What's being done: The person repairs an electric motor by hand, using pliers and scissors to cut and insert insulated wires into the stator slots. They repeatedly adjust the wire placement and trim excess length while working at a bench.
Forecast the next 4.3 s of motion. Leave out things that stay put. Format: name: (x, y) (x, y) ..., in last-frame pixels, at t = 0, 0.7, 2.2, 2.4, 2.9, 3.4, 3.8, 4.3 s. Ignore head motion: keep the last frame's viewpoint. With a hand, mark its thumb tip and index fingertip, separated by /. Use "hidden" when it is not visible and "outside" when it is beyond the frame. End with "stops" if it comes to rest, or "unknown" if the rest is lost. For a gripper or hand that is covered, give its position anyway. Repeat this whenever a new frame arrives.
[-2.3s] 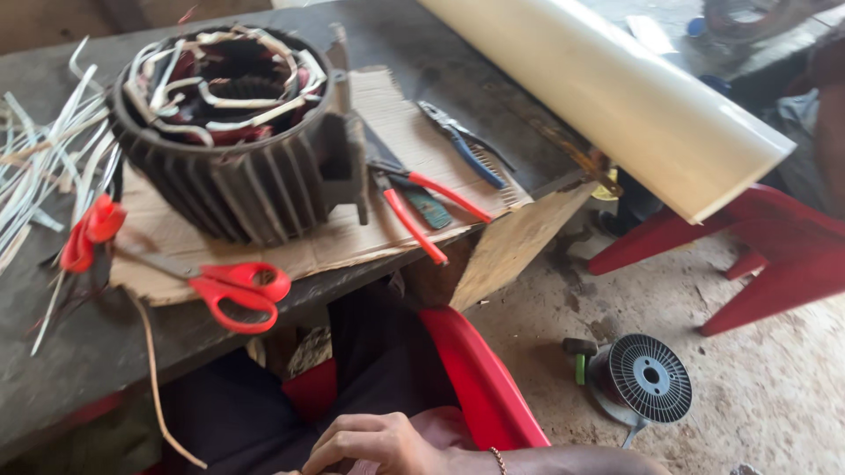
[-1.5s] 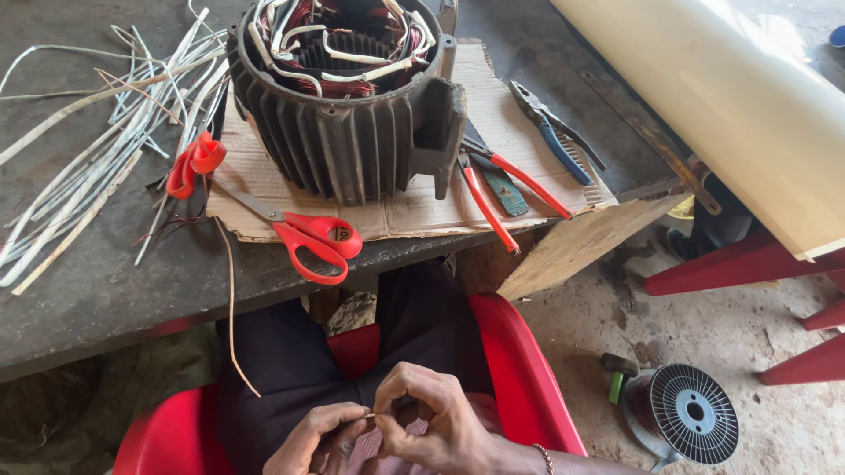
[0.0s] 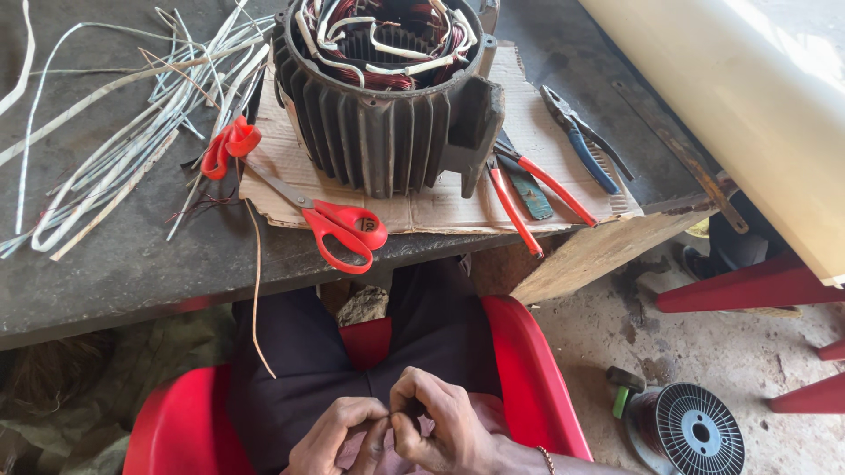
short thin copper wire: (389, 414) (397, 406) (404, 410) (409, 365) (416, 39) (411, 30) stops
left hand: (384, 418)/(378, 412) (392, 413)/(385, 407) (401, 413)/(389, 406) (391, 361)/(381, 350) (401, 49)/(404, 37) (389, 36)/(395, 24) (393, 35)/(400, 26) (396, 37)/(403, 29)
right hand: (398, 422)/(404, 409) (403, 412)/(406, 405) (418, 416)/(414, 398) (441, 342)/(438, 335) (443, 20)/(443, 13) (426, 27)/(426, 19) (431, 21)/(432, 17) (430, 20)/(428, 15)

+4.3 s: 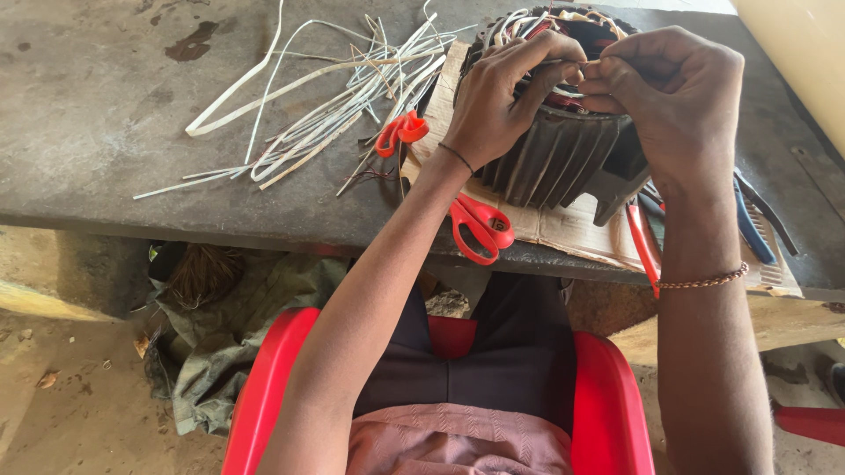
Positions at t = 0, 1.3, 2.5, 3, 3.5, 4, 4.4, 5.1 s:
right hand: (607, 55)/(606, 50) (605, 60)/(607, 53) (603, 68)/(605, 47) (614, 73)/(612, 60) (623, 74)/(622, 66) (632, 80)/(625, 70) (629, 82)/(624, 69) (626, 71)/(615, 66)

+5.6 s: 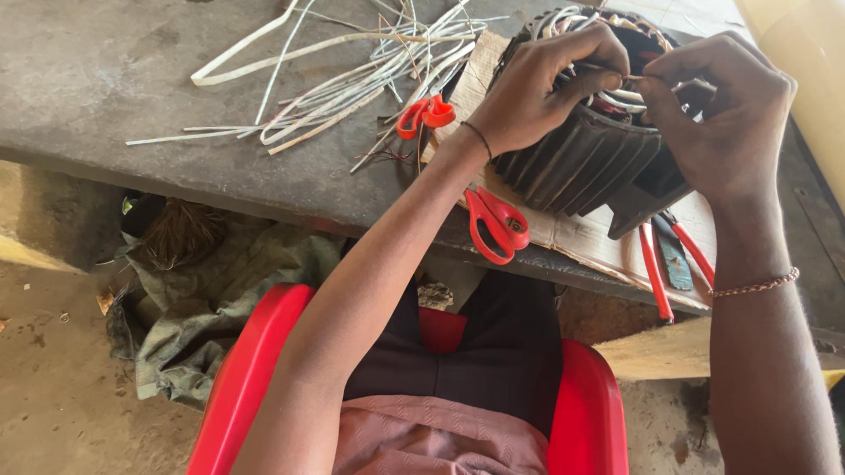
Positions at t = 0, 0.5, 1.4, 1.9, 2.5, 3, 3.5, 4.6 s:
red-handled scissors: (487, 215) (487, 215) (487, 215) (487, 215) (533, 266) (608, 227) (604, 190) (756, 216)
left hand: (620, 81)/(619, 69) (623, 74)/(613, 66) (614, 68)/(617, 63) (618, 78)/(620, 72) (614, 84)/(617, 81) (609, 78)/(613, 76) (616, 83)/(618, 82) (600, 74)/(609, 63)
right hand: (649, 80)/(657, 68) (647, 85)/(654, 70) (653, 88)/(654, 81) (552, 246)/(564, 221) (536, 291)/(543, 253) (586, 252)/(606, 213) (578, 208)/(609, 177) (745, 229)/(761, 212)

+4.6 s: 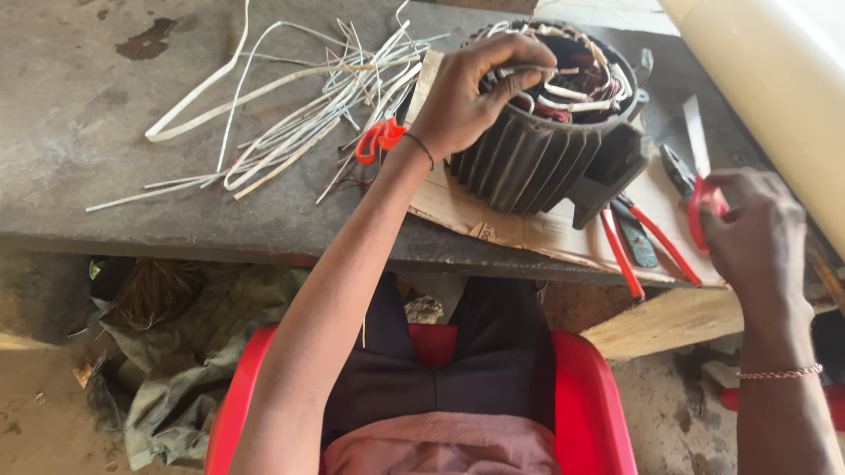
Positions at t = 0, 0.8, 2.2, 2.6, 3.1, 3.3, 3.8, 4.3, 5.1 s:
red-handled scissors: (704, 187) (708, 217) stops
white-sleeved stator lead wire: hidden (555, 29) (551, 38) (549, 38) (544, 42) (545, 43) (542, 45) (544, 48) (538, 53)
left hand: (539, 79)/(546, 68) (534, 31)/(546, 8) (533, 40)/(544, 29) (530, 41)/(535, 32) (527, 48)/(530, 41) (528, 51)/(528, 43) (528, 54)/(531, 44) (527, 58)/(536, 35) (524, 53)/(531, 40)
right hand: (698, 201)/(709, 183) (562, 77)/(621, 13) (573, 44)/(575, 36) (565, 51)/(564, 32) (561, 50)/(564, 37) (559, 48)/(563, 40) (555, 52)/(559, 38) (563, 55)/(564, 43) (555, 60)/(552, 42)

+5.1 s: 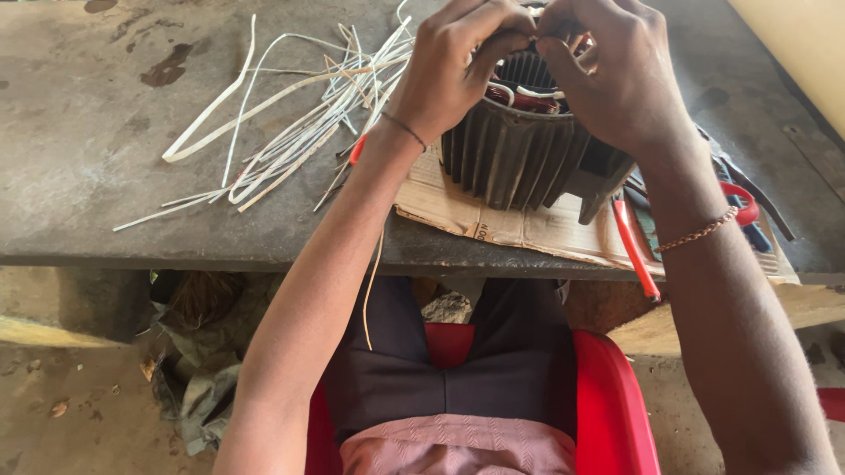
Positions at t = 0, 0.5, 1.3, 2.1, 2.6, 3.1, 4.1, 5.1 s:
left hand: (521, 38)/(525, 24) (517, 43)/(517, 30) (521, 46)/(524, 33) (521, 48)/(517, 40) (516, 45)/(519, 32) (522, 38)/(531, 21) (535, 51)/(541, 30) (521, 43)/(533, 33)
right hand: (553, 42)/(548, 23) (554, 42)/(550, 31) (550, 46)/(546, 37) (551, 50)/(546, 45) (546, 52)/(541, 44) (574, 32)/(568, 15) (565, 52)/(569, 31) (555, 45)/(552, 34)

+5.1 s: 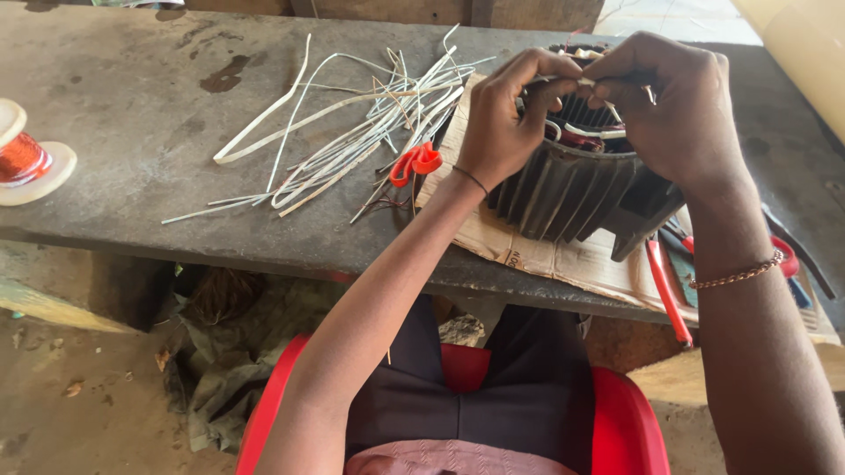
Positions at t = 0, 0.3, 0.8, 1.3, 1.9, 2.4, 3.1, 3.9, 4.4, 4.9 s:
white-sleeved stator lead wire: (585, 82) (591, 79) (597, 86) (588, 91) (589, 88) (586, 88) (588, 93) (591, 89) (602, 90) (602, 77)
left hand: (564, 80)/(577, 72) (565, 73)/(571, 66) (575, 88)/(582, 77) (570, 87)/(569, 79) (572, 94)/(574, 82) (573, 97)/(571, 79) (576, 103)/(576, 91) (573, 92)/(578, 82) (577, 90)/(589, 91) (581, 72)/(589, 70)
right hand: (599, 84)/(598, 74) (597, 99)/(613, 76) (617, 97)/(621, 81) (600, 102)/(612, 92) (602, 96)/(615, 90) (601, 94)/(613, 80) (594, 103)/(595, 88) (601, 98)/(604, 74) (617, 93)/(617, 78) (619, 91)/(624, 77)

